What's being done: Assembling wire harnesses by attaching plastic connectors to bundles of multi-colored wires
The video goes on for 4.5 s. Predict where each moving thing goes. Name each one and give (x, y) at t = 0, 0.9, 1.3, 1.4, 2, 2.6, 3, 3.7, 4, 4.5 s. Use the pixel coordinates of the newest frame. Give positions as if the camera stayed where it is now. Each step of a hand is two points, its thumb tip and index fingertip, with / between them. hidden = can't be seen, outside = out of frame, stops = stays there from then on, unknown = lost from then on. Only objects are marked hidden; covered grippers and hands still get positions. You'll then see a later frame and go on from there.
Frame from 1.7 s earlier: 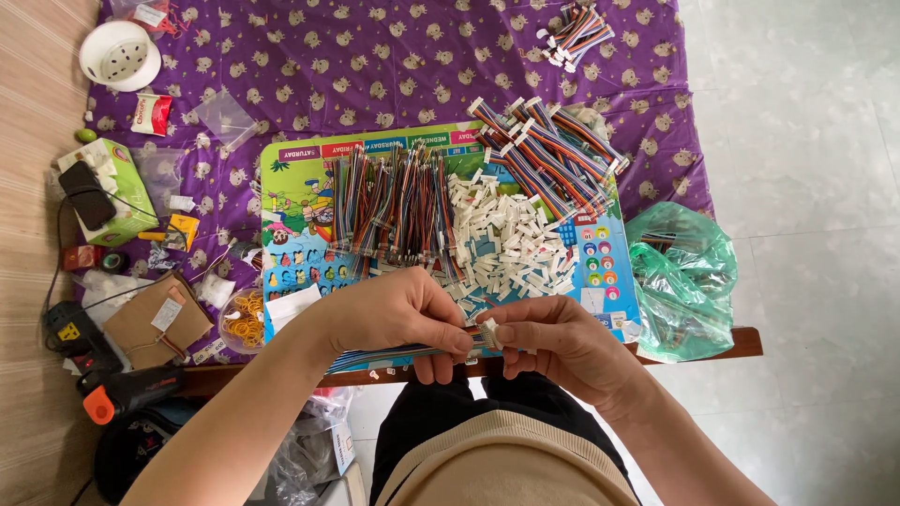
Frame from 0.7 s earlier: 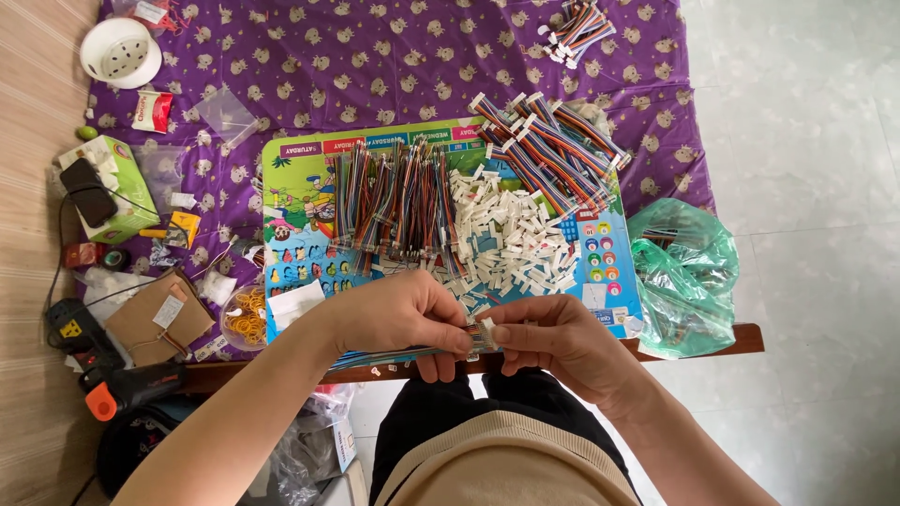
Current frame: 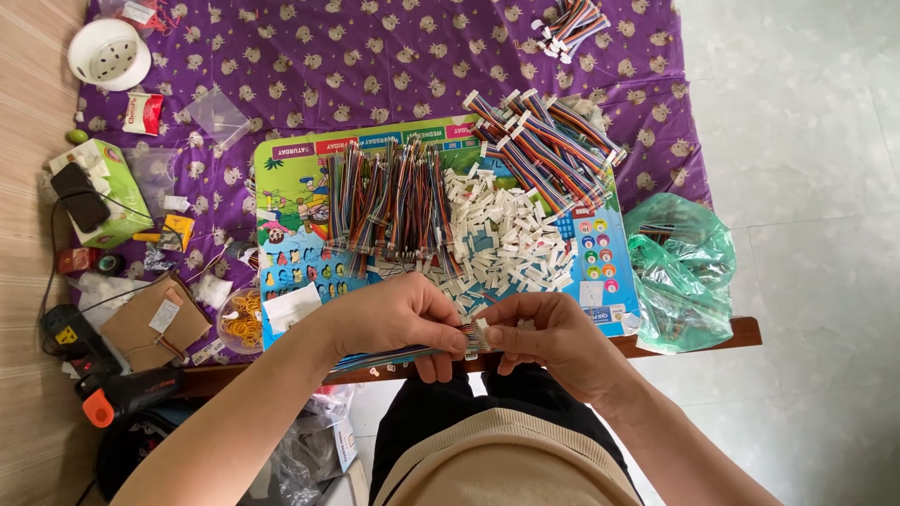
multi-colored ribbon wire bundle: (399, 353) (407, 355) (411, 352) (411, 349) (363, 325) (343, 341) hidden hidden hidden hidden
white plastic connector: (481, 333) (479, 334) (479, 333) (482, 331) (431, 310) (394, 322) hidden hidden hidden hidden
multi-colored ribbon wire bundle: hidden hidden hidden hidden hidden (365, 215) (419, 244) (428, 234) (435, 247) (462, 329)
left hand: (465, 347)/(470, 356) (468, 346)/(473, 373) (472, 341)/(456, 363) (474, 334)/(455, 359) (422, 320)/(416, 337) (355, 230)/(354, 244) (451, 295)/(452, 276) (460, 259)/(477, 260) (444, 233)/(460, 233) (505, 269)/(509, 282)
right hand: (486, 337)/(476, 323) (478, 338)/(470, 332) (477, 334)/(478, 336) (482, 332)/(480, 331) (478, 312)/(480, 309) (480, 286)/(470, 292) (446, 303)/(433, 302) (465, 309)/(461, 320) (472, 311)/(466, 319) (512, 252)/(492, 253)

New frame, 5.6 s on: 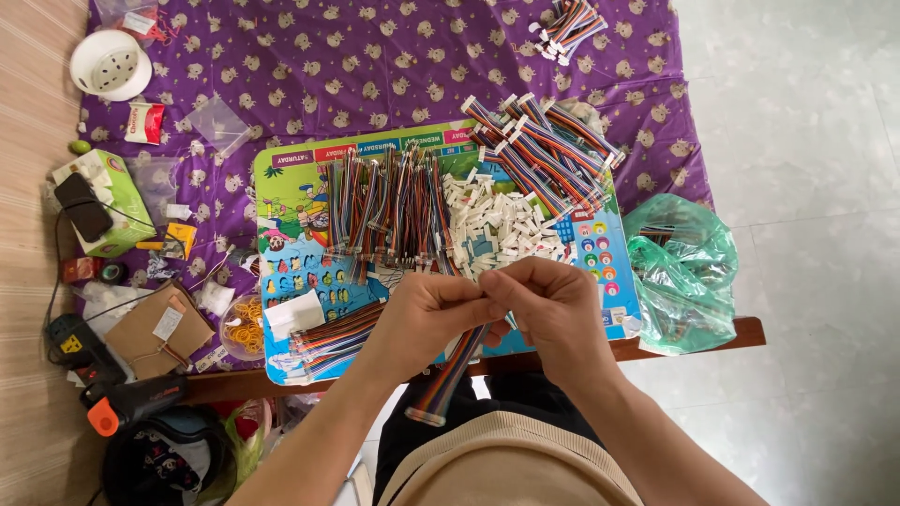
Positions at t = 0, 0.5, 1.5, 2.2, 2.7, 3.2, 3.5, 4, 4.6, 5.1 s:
multi-colored ribbon wire bundle: (456, 360) (426, 342) (423, 342) (408, 340) (403, 345) (401, 346) (401, 348) (398, 348) (402, 354) (402, 355)
white plastic connector: hidden (494, 303) (503, 326) (493, 322) (488, 324) (487, 321) (486, 332) (480, 328) (486, 335) (477, 333)
left hand: (509, 303)/(514, 314) (476, 307)/(484, 318) (491, 333)/(496, 343) (480, 334)/(477, 345) (474, 337)/(476, 346) (476, 334)/(478, 345) (472, 344)/(480, 352) (467, 338)/(475, 343) (475, 344)/(480, 352) (474, 341)/(474, 356)
right hand: (484, 275)/(482, 283) (503, 310)/(487, 273) (497, 326)/(482, 312) (502, 326)/(491, 313) (499, 326)/(489, 318) (494, 321)/(488, 315) (492, 339)/(486, 330) (482, 333)/(477, 320) (492, 333)/(485, 327) (474, 336)/(469, 326)

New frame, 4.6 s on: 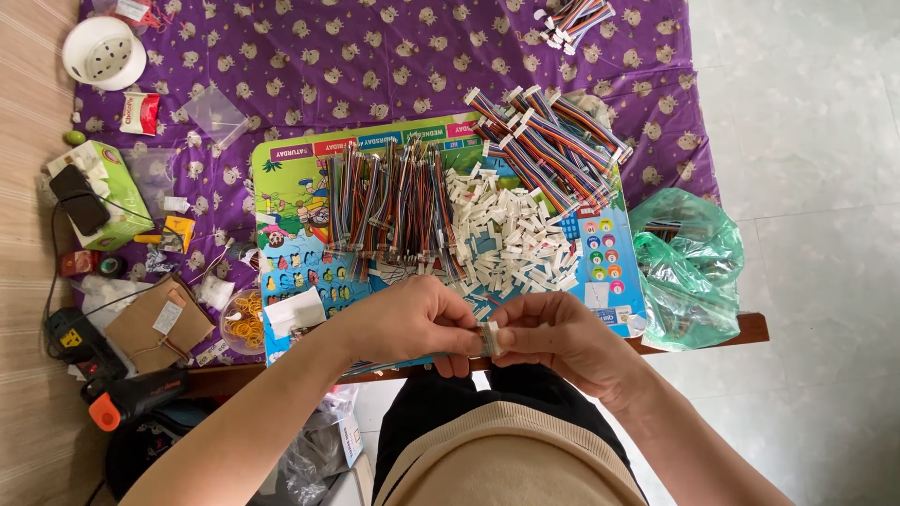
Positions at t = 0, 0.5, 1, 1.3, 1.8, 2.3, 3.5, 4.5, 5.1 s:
multi-colored ribbon wire bundle: hidden hidden hidden hidden hidden hidden (466, 242) (451, 285) (464, 359)
left hand: (482, 350)/(487, 358) (481, 346)/(481, 362) (471, 345)/(473, 374) (474, 343)/(474, 371) (473, 327)/(464, 348) (480, 337)/(469, 356) (460, 302)/(446, 293) (429, 228)/(447, 226) (523, 310)/(528, 324)
right hand: (498, 337)/(492, 329) (480, 339)/(475, 329) (494, 350)/(484, 343) (494, 343)/(484, 339) (499, 329)/(494, 321) (487, 336)/(484, 323) (454, 276)/(431, 292) (475, 357)/(474, 379) (508, 268)/(494, 281)

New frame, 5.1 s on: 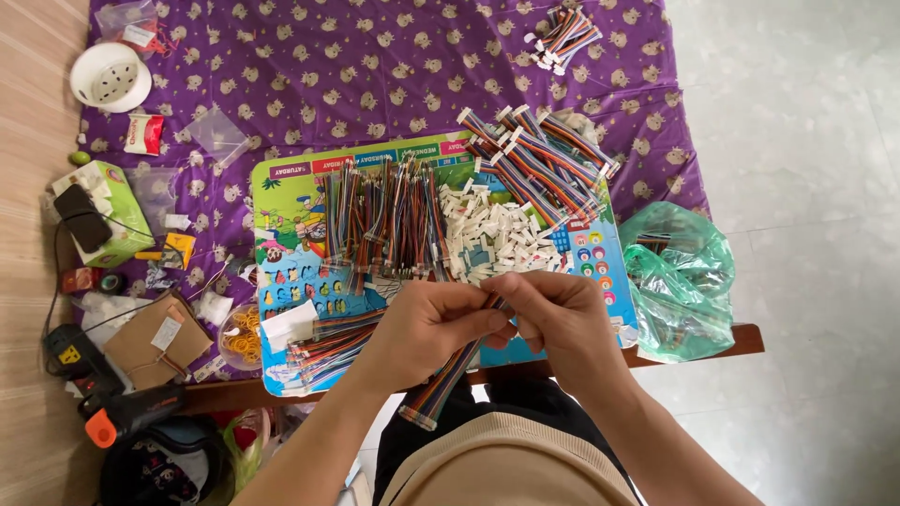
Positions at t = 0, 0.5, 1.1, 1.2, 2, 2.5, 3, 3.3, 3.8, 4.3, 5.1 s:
multi-colored ribbon wire bundle: (453, 365) (459, 368) (436, 353) (428, 359) (429, 381) (405, 382) (401, 381) (400, 382) (399, 385) (401, 389) (402, 382)
white plastic connector: hidden hidden (501, 303) (494, 307) (508, 348) (501, 348) (493, 346) (493, 351) (490, 357) (488, 356) (482, 357)
left hand: (509, 317)/(514, 331) (505, 318)/(516, 320) (479, 306)/(487, 312) (481, 324)/(487, 327) (495, 366)/(495, 373) (482, 373)/(483, 378) (476, 371)/(482, 371) (475, 373)/(481, 371) (475, 380)/(480, 373) (476, 382)/(483, 375) (465, 369)/(469, 382)
right hand: (495, 277)/(482, 290) (499, 279)/(486, 306) (504, 311)/(488, 275) (500, 316)/(492, 274) (501, 354)/(482, 335) (511, 355)/(496, 333) (505, 356)/(493, 337) (499, 355)/(487, 342) (494, 360)/(485, 352) (492, 359)/(485, 353) (481, 366)/(478, 355)

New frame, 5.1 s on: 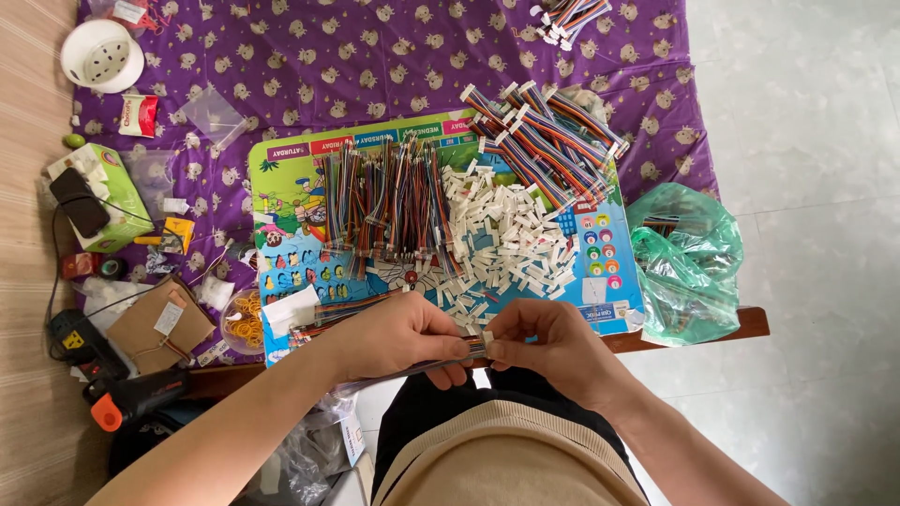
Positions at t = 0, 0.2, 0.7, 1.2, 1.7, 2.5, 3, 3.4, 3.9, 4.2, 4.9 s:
multi-colored ribbon wire bundle: (408, 368) (407, 368) (410, 364) (412, 371) (348, 320) hidden hidden hidden hidden hidden hidden
white plastic connector: (488, 343) (485, 343) (482, 338) (482, 336) (406, 299) hidden hidden hidden hidden hidden hidden
multi-colored ribbon wire bundle: hidden hidden hidden hidden hidden (328, 205) (324, 201) (362, 217) (453, 215) (447, 241) (463, 333)
handful of white plastic connectors: hidden hidden hidden hidden hidden (516, 243) (530, 236) (510, 257) (511, 287) (516, 302) (552, 274)
left hand: (471, 356)/(476, 368) (470, 356)/(471, 375) (474, 339)/(462, 366) (478, 342)/(464, 357) (382, 313)/(381, 309) (341, 247)/(333, 248) (329, 228)/(322, 227) (369, 238)/(379, 238) (467, 273)/(483, 266) (463, 249)/(481, 246) (511, 279)/(506, 304)
right hand: (488, 352)/(484, 341) (489, 349)/(485, 345) (480, 344)/(480, 338) (477, 343)/(480, 334) (520, 260)/(524, 244) (483, 240)/(491, 239) (529, 203)/(518, 213) (505, 208)/(470, 234) (469, 291)/(467, 302) (465, 313)/(465, 318) (497, 260)/(487, 256)

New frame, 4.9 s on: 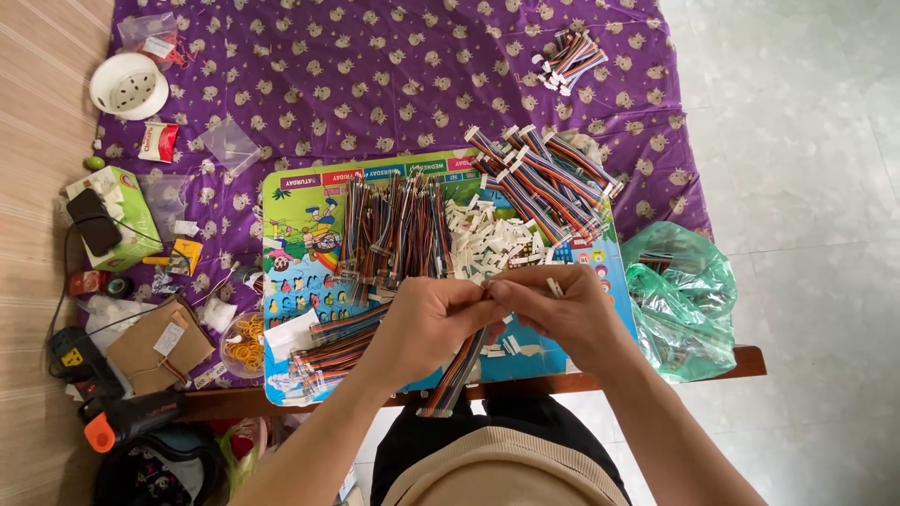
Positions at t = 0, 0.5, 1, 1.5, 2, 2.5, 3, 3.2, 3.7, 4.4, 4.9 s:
multi-colored ribbon wire bundle: (463, 357) (461, 369) (459, 369) (440, 348) (441, 358) (429, 348) (419, 356) (416, 358) (408, 365) stops
handful of white plastic connectors: (548, 304) (547, 315) (538, 329) (535, 319) (536, 338) (540, 321) (553, 332) (552, 334) (549, 340) (548, 339) (542, 339)
white plastic connector: hidden hidden hidden hidden (488, 313) (505, 323) (499, 327) (499, 332) (493, 338) stops
left hand: (510, 306)/(504, 331) (511, 325)/(500, 353) (506, 327)/(496, 355) (478, 312)/(485, 323) (489, 333)/(499, 340) (493, 335)/(500, 344) (484, 348)/(487, 354) (484, 353)/(489, 357) (473, 357)/(479, 364) stops
right hand: (497, 289)/(488, 285) (505, 294)/(494, 300) (503, 280)/(491, 314) (525, 285)/(492, 272) (500, 329)/(485, 312) (502, 325)/(494, 307) (508, 337)/(498, 322) (507, 340)/(495, 323) (505, 345)/(494, 330) (503, 345)/(492, 334) (496, 344)/(488, 336)

